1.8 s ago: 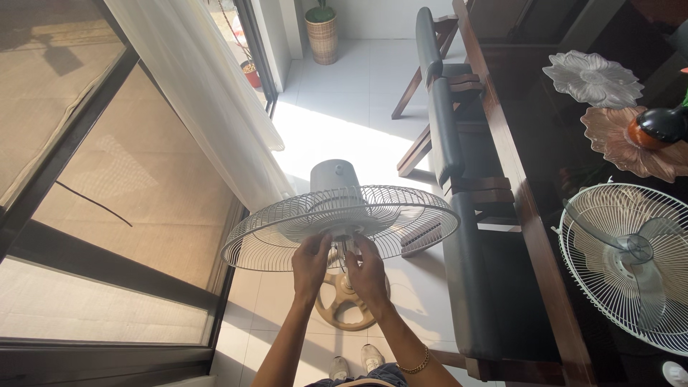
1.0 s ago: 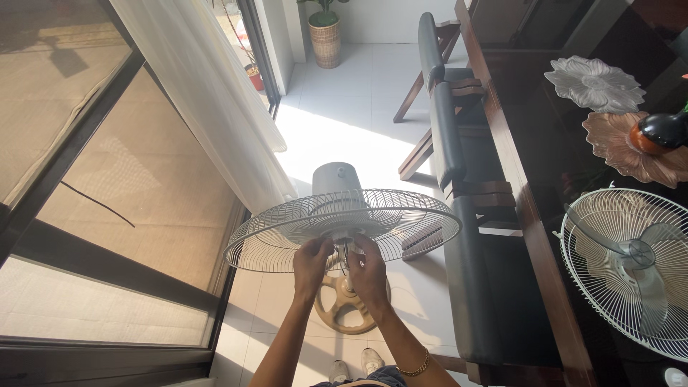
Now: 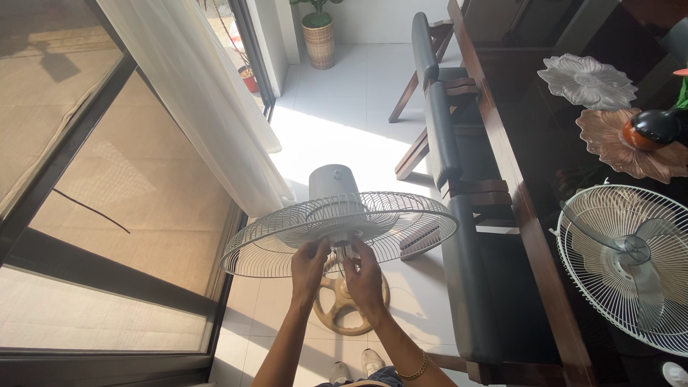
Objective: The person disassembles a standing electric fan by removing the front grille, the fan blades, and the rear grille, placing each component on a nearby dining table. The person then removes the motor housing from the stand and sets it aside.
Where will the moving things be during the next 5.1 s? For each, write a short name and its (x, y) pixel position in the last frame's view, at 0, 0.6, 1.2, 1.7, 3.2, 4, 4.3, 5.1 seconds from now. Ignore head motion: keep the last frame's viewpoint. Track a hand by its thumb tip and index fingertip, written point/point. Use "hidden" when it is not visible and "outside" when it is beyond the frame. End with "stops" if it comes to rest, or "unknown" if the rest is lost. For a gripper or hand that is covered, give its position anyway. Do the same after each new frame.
left hand: (328, 241)/(328, 242) (332, 241)/(340, 243) (330, 240)/(340, 246) (338, 237)/(353, 246) (332, 237)/(340, 242) (335, 241)/(344, 244) stops
right hand: (347, 257)/(353, 236) (357, 253)/(356, 240) (349, 260)/(348, 242) (366, 248)/(361, 237) (358, 242)/(363, 235) (361, 243)/(365, 239) (361, 239)/(356, 238) (359, 245)/(362, 241)

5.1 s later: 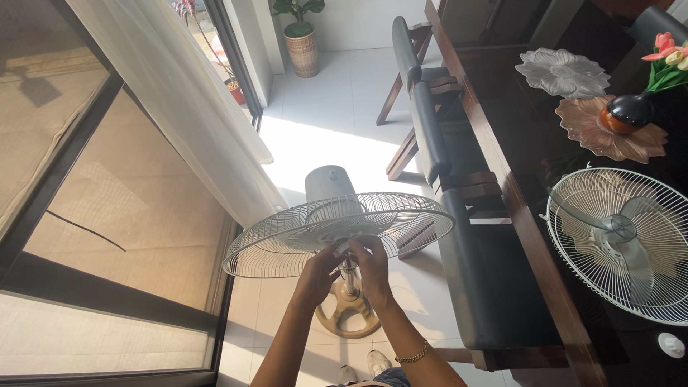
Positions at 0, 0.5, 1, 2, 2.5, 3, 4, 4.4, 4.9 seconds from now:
white plastic lock nut ring: (344, 246) (345, 250) (352, 261) (361, 276) (369, 279) (366, 279) (393, 283) (469, 296) (659, 359)
left hand: (328, 246)/(342, 241) (325, 239)/(346, 240) (327, 243)/(349, 246) (325, 251)/(343, 254) (323, 255)/(339, 258) (321, 257)/(337, 258) (352, 276)/(362, 270) (426, 284)/(434, 277) (578, 323)/(575, 311)
right hand: (354, 242)/(356, 239) (358, 243)/(359, 241) (363, 250)/(363, 249) (372, 260)/(367, 259) (381, 259)/(375, 259) (379, 258)/(373, 258) (405, 263)/(396, 260) (472, 278)/(462, 275) (623, 345)/(634, 338)

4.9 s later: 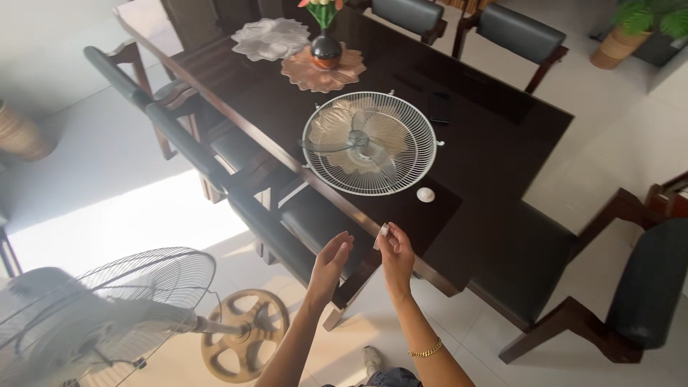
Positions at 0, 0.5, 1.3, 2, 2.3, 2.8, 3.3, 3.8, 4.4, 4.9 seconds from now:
white plastic lock nut ring: (382, 235) (431, 241) (445, 249) stops
rear wire grille with open hub: (91, 328) (91, 328) (91, 328) (91, 328) (91, 328) (82, 342) (98, 341) (93, 348) (110, 364) outside
left hand: (344, 244)/(346, 233) (394, 225)/(388, 212) (260, 278)/(251, 266) outside outside outside outside outside outside outside
right hand: (380, 235)/(386, 223) (427, 242)/(436, 236) (294, 231)/(293, 224) (201, 272)/(201, 263) (190, 264)/(198, 246) (196, 258)/(202, 245) (206, 253)/(204, 252) (209, 250)/(208, 252) (210, 248)/(207, 248) (200, 274)/(196, 277)

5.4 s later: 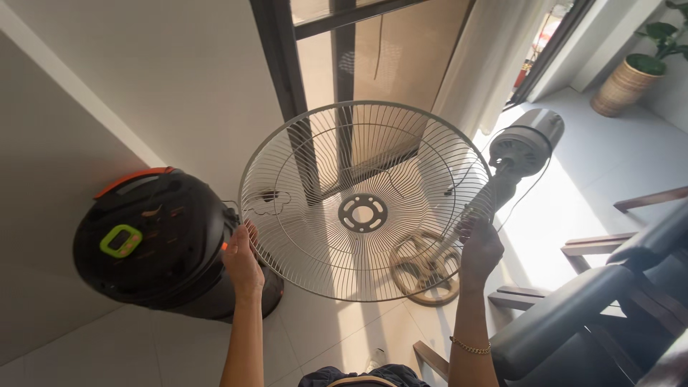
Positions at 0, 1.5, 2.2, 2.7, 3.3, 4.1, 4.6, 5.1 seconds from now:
rear wire grille with open hub: (363, 211) (351, 265) (494, 330) outside outside outside outside outside
left hand: (241, 228)/(249, 222) (214, 247)/(252, 233) (352, 255)/(371, 250) (489, 319)/(500, 318) (621, 366)/(619, 371) outside outside outside
right hand: (483, 219)/(470, 219) (473, 338)/(444, 316) outside outside outside outside outside outside

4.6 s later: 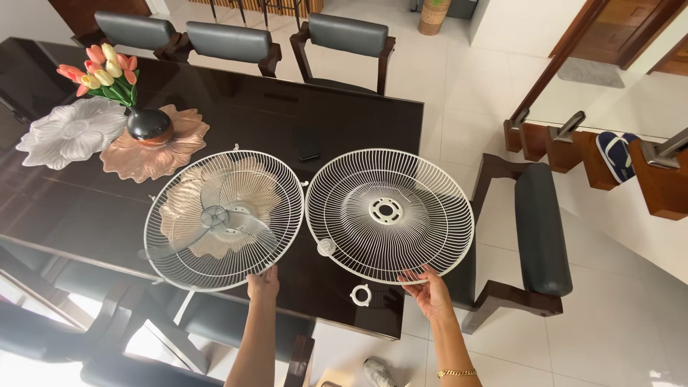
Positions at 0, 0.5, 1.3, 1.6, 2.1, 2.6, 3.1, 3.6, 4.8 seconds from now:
rear wire grille with open hub: (387, 212) (375, 207) (338, 216) stops
front wire grille with clips: (225, 220) (230, 207) stops
left hand: (248, 266)/(262, 259) (248, 276)/(254, 274) (244, 319)/(253, 312) outside outside outside outside outside outside
right hand: (419, 274)/(422, 262) (393, 258)/(392, 256) (318, 265)/(307, 262) (245, 361)/(228, 362) outside outside outside outside outside

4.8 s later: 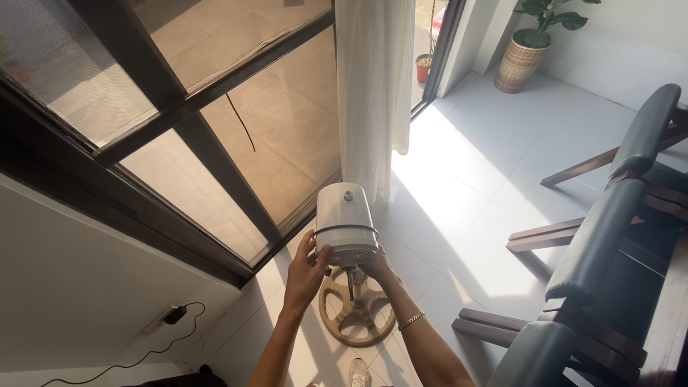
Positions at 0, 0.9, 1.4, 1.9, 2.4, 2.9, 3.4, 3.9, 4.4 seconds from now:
fan stand with gray motor housing: (346, 226) outside stops
left hand: (328, 247)/(312, 231) (352, 367)/(359, 365) outside outside outside outside outside outside outside
right hand: (347, 255)/(351, 243) outside/(454, 385) outside outside outside outside outside outside outside

